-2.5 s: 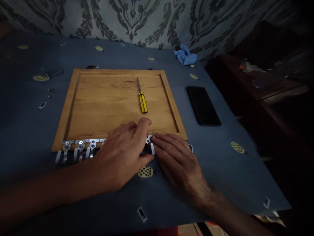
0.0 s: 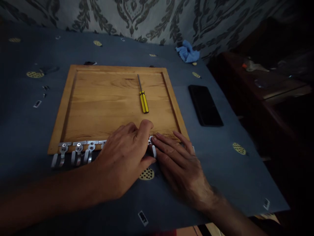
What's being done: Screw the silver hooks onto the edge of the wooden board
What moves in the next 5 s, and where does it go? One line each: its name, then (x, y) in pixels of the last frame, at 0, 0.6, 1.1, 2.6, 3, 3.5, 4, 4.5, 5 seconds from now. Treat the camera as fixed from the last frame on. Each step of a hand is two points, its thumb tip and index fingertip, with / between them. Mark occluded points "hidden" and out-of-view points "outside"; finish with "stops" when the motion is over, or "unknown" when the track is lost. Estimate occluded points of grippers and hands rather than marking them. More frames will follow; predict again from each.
left hand: (145, 153)/(150, 138) (146, 155)/(152, 129) (145, 152)/(152, 130) (146, 154)/(150, 135) (145, 154)/(149, 135) (145, 154)/(148, 138) (145, 154)/(148, 138) (145, 157)/(150, 133) (145, 157)/(148, 136)

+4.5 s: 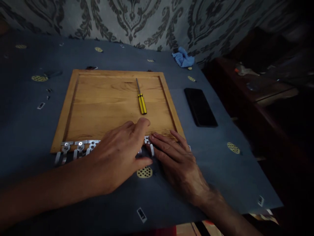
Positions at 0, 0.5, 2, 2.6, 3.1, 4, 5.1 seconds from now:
left hand: (143, 155)/(148, 132) (144, 156)/(147, 135) (145, 154)/(147, 128) (146, 153)/(150, 129) (146, 153)/(148, 130) (146, 153)/(149, 125) (146, 154)/(147, 130)
right hand: (159, 153)/(144, 144) (160, 153)/(143, 144) (159, 154)/(143, 143) (160, 153)/(144, 147) (161, 154)/(144, 147) (164, 153)/(143, 144) (177, 150)/(165, 151)

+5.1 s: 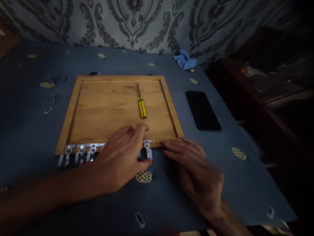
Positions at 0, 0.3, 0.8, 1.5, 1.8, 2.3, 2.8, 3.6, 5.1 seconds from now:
left hand: (146, 158)/(147, 133) (145, 157)/(147, 136) (145, 156)/(150, 134) (146, 158)/(148, 138) (148, 158)/(147, 143) (147, 159)/(147, 142) (147, 158)/(147, 139) (149, 158)/(147, 139) (153, 155)/(157, 133)
right hand: (177, 155)/(164, 156) (165, 158)/(150, 151) (160, 156)/(148, 155) (159, 158)/(146, 153) (160, 158)/(147, 154) (159, 157)/(146, 153) (179, 153)/(162, 146) (185, 148)/(172, 156) unknown

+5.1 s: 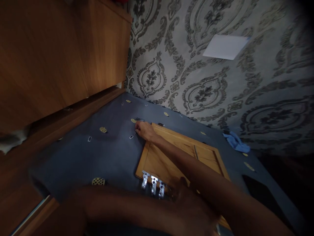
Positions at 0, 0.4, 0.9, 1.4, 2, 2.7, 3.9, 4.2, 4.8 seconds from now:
small metal screw: hidden (138, 122) (222, 170) (218, 213) (216, 212) stops
left hand: (226, 234)/(223, 208) outside/(210, 218) (215, 231)/(213, 201) (212, 234)/(210, 202) (210, 229)/(211, 200) stops

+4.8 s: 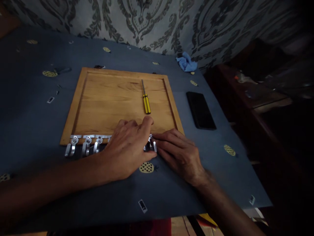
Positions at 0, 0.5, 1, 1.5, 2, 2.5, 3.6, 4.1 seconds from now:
yellow and black screwdriver: (146, 99) (146, 99) (146, 99) (146, 99) (146, 99) (171, 95) (184, 116) (181, 117)
right hand: (155, 145)/(148, 145) (156, 144)/(149, 146) (156, 145)/(148, 146) (156, 144)/(150, 146) (161, 118)/(151, 115) (166, 101)/(162, 96) (180, 115)/(182, 120) (174, 122)/(173, 105)

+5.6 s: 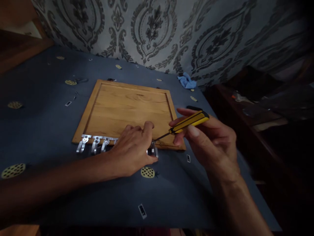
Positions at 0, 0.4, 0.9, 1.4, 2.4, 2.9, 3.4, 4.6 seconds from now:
yellow and black screwdriver: (181, 127) (181, 129) (181, 128) (181, 129) (191, 129) (184, 130) (182, 134) (179, 116)
right hand: (183, 128)/(179, 114) (183, 129)/(182, 117) (185, 129)/(182, 115) (181, 129)/(182, 119) (191, 122)/(205, 125) (180, 126)/(193, 127) (174, 131)/(184, 131) (185, 111)/(186, 114)

